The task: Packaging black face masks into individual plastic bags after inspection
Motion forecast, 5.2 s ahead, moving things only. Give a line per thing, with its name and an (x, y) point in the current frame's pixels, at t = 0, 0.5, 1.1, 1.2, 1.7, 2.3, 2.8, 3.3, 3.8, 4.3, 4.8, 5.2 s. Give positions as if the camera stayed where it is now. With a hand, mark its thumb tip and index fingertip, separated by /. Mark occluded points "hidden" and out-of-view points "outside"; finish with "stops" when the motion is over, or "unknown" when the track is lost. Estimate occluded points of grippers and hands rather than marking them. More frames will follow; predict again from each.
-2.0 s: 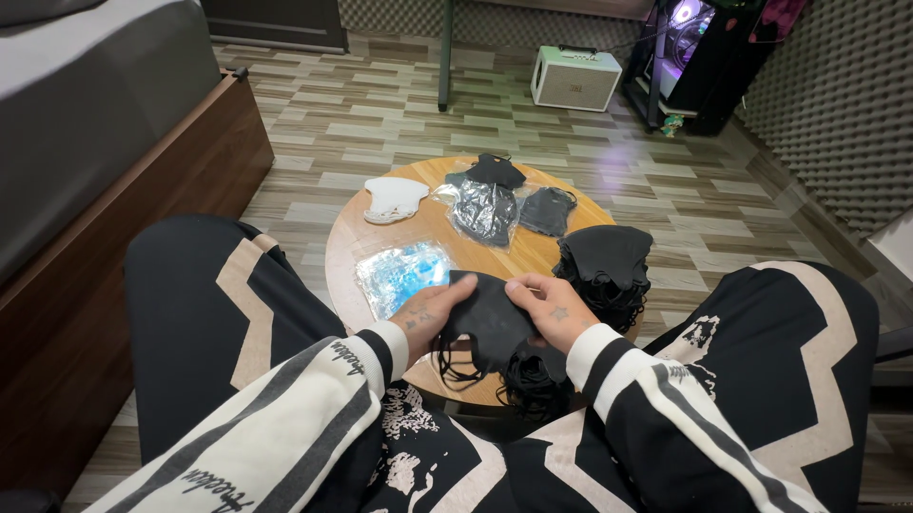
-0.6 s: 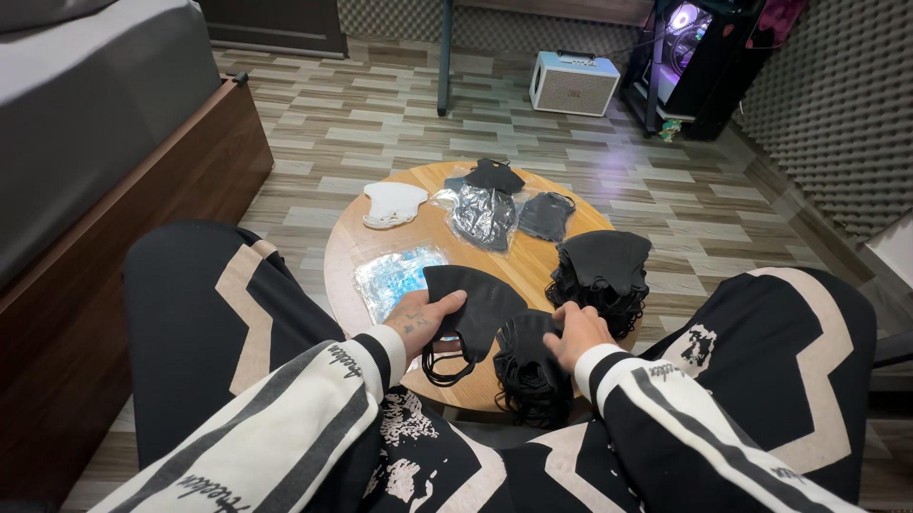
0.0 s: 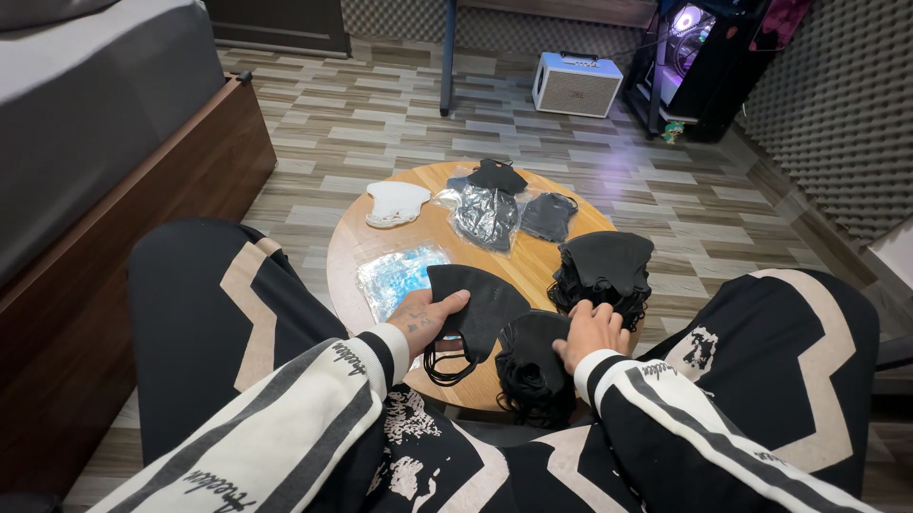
stack of black face masks: (478, 302) (478, 301) (467, 298) (464, 297) (471, 316) (486, 315) (496, 312) (494, 310) (482, 301) (475, 297) (475, 295) (465, 292)
black face mask: (535, 339) (542, 334) (565, 319) (550, 323) (488, 312) (491, 312) hidden hidden hidden hidden hidden hidden
black face mask: hidden hidden hidden hidden hidden hidden hidden hidden (538, 343) (538, 343) (543, 338) (555, 322)
left hand: (471, 290)/(469, 301) (473, 290)/(469, 301) (458, 286)/(454, 296) (457, 283)/(455, 296) (484, 300)/(481, 312) (482, 275)/(479, 295) (460, 256)/(474, 257) (462, 253)/(478, 264) (479, 290)/(477, 303) (467, 287)/(467, 297) (467, 285)/(466, 292) (458, 280)/(453, 288)
right hand: (556, 344)/(577, 317) (570, 329)/(579, 315) (585, 291)/(585, 286) (568, 296)/(566, 291) (506, 288)/(514, 285) (508, 283)/(515, 280) (522, 286)/(507, 293) (517, 282)/(504, 293) (524, 279)/(525, 290) (556, 349)/(570, 324) (573, 333)/(582, 324) (582, 303)/(579, 295)

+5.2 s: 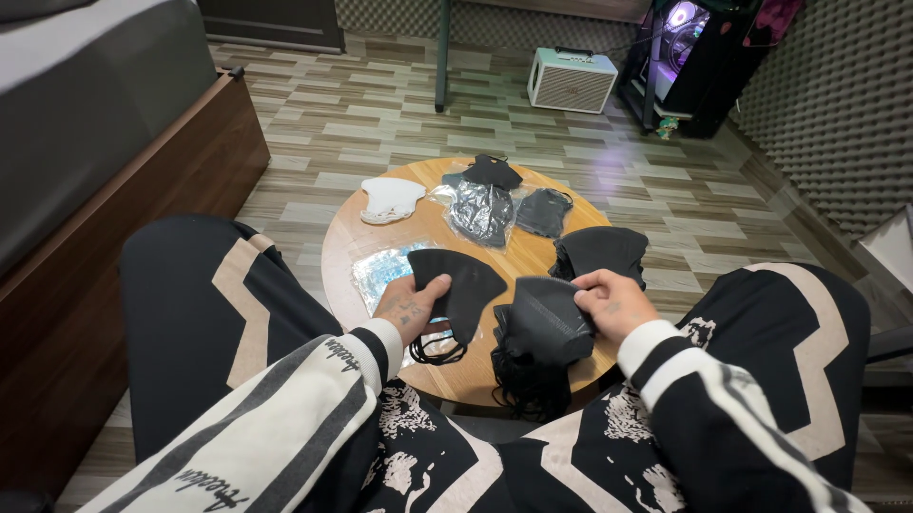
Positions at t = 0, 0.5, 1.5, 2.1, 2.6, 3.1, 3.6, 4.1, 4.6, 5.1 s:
stack of black face masks: (459, 288) (464, 290) (486, 317) (490, 316) (492, 313) (478, 304) (473, 301) (472, 302) (460, 297) (467, 307)
black face mask: (549, 316) (487, 311) (491, 315) hidden hidden hidden hidden hidden hidden hidden
black face mask: hidden hidden hidden hidden hidden (530, 341) (530, 341) (532, 335) (554, 327) (487, 310)
left hand: (452, 275)/(447, 283) (466, 281)/(462, 295) (477, 267)/(473, 278) (459, 257)/(475, 263) (456, 252)/(473, 263) (470, 290)/(468, 302) (462, 288)/(460, 297) (462, 288)/(461, 296) (447, 284)/(446, 294) (481, 287)/(476, 302)
right hand: (577, 297)/(574, 290) (514, 296)/(516, 291) (513, 282)/(508, 284) (508, 282)/(494, 293) (506, 280)/(495, 297) (525, 279)/(522, 296) (539, 349)/(560, 318) (553, 319)/(563, 315) (566, 301)/(564, 294) (506, 288)/(515, 287)

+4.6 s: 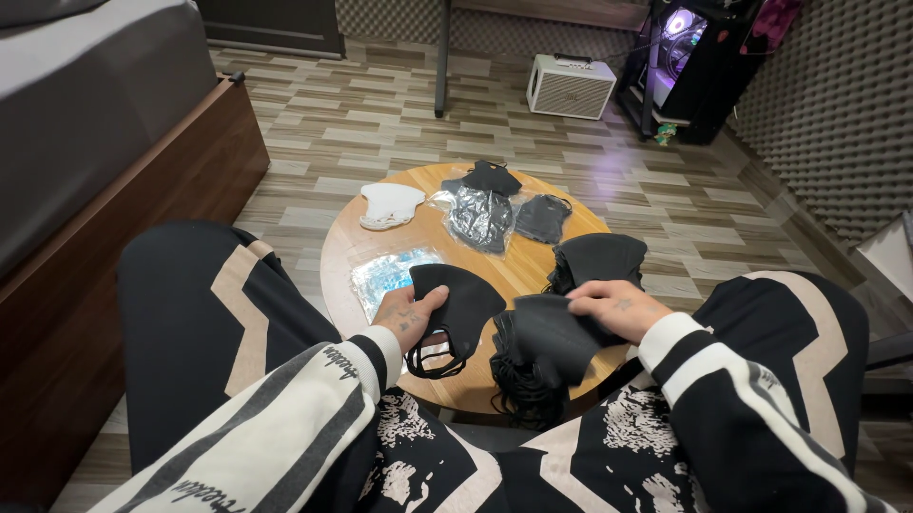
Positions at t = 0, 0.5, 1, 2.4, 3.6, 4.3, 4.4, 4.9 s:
stack of black face masks: (459, 302) (467, 312) (479, 317) (489, 313) (471, 308) stops
black face mask: (553, 332) (486, 315) (491, 318) hidden hidden hidden hidden hidden
left hand: (447, 288)/(446, 299) (480, 292)/(475, 306) (484, 267)/(475, 295) (459, 256)/(478, 268) (461, 293)/(461, 304) stops
right hand: (565, 306)/(563, 300) (506, 293)/(515, 292) (508, 291)/(517, 289) (504, 279)/(494, 295) (535, 356)/(553, 322) (545, 348)/(568, 320) (551, 339)/(568, 321) (562, 319)/(560, 309)

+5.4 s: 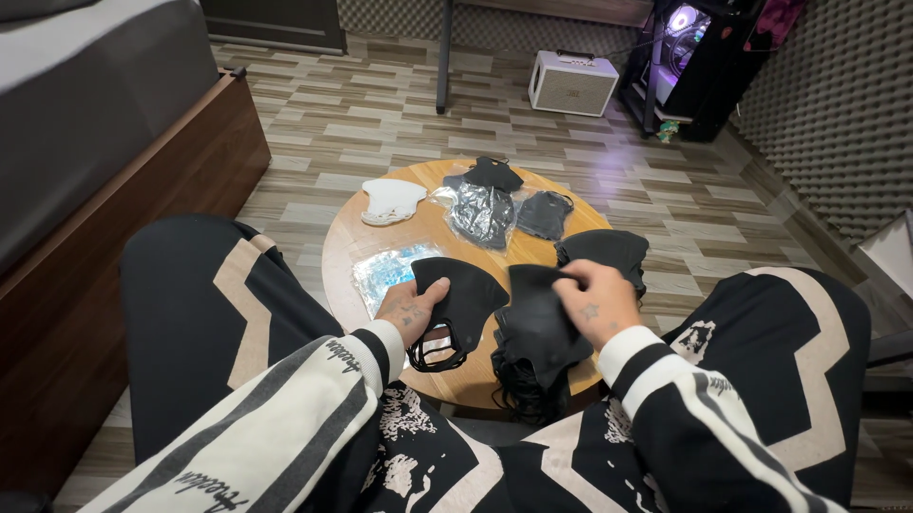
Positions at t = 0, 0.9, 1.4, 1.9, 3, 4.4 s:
stack of black face masks: (462, 296) (479, 313) (494, 312) (493, 308) (490, 305) (477, 299)
black face mask: (545, 313) (490, 319) hidden hidden hidden hidden
left hand: (449, 278)/(450, 291) (478, 281)/(479, 299) (467, 251)/(471, 271) (457, 253)/(475, 253) (474, 260)/(484, 281) (469, 293)/(468, 298)
right hand: (563, 282)/(553, 278) (503, 290)/(512, 279) (507, 287)/(506, 299) (500, 285)/(493, 297) (500, 272)/(495, 281) (549, 342)/(566, 322)

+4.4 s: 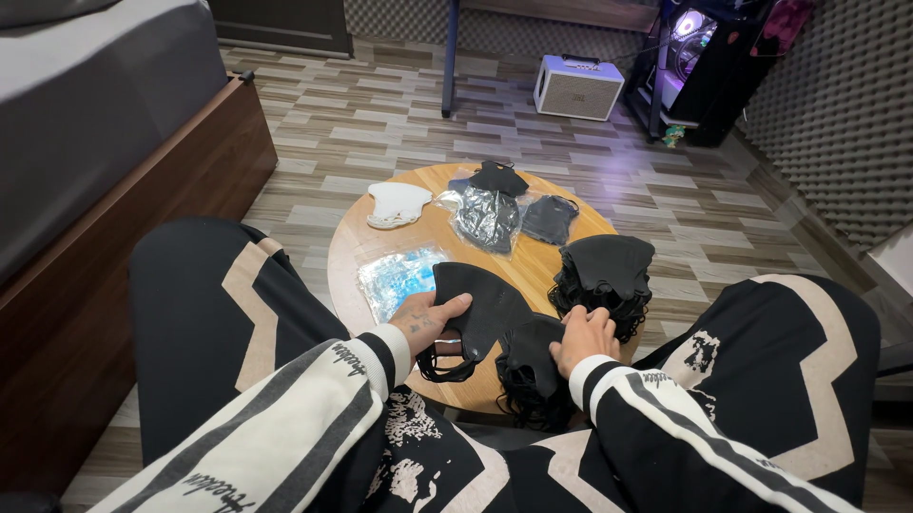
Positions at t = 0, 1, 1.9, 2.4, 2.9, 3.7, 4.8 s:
stack of black face masks: (481, 302) (453, 287) (488, 313) (497, 314) (497, 312) (471, 296) (471, 295)
black face mask: (532, 343) (519, 325) (496, 313) hidden hidden hidden hidden
left hand: (473, 296)/(471, 301) (469, 292)/(463, 303) (478, 268)/(479, 300) (482, 268)/(483, 291) (467, 259)/(485, 262) (462, 287)/(457, 289) (464, 288)/(456, 288)
right hand: (552, 346)/(569, 326) (529, 294)/(526, 291) (513, 285)/(521, 283) (517, 285)/(514, 300) (509, 286)/(496, 298) (544, 345)/(557, 322) (552, 341)/(572, 325)

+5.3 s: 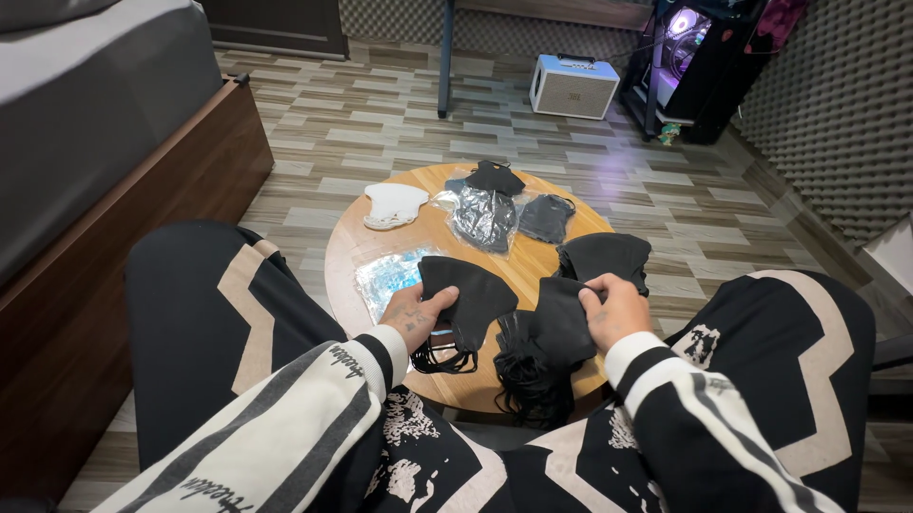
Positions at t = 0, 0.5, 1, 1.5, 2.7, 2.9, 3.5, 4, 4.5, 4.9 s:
stack of black face masks: (469, 295) (463, 304) (480, 310) (492, 312) (487, 309) (489, 307) (490, 311) (490, 314) (476, 301) (476, 302)
black face mask: (564, 319) (493, 316) (488, 309) hidden hidden hidden hidden hidden hidden hidden
left hand: (456, 287)/(451, 289) (474, 292)/(469, 300) (487, 257)/(476, 297) (478, 264)/(474, 283) (452, 244)/(474, 251) (449, 244)/(474, 249) (485, 269)/(493, 292) (494, 302)/(491, 310) (468, 291)/(464, 296) (468, 294)/(463, 297)
right hand: (582, 293)/(583, 289) (502, 292)/(506, 286) (500, 285)/(512, 280) (510, 281)/(507, 290) (502, 281)/(490, 292) (502, 280)/(490, 289) (501, 274)/(495, 287) (501, 277)/(500, 283) (543, 334)/(553, 320) (542, 357)/(562, 325)

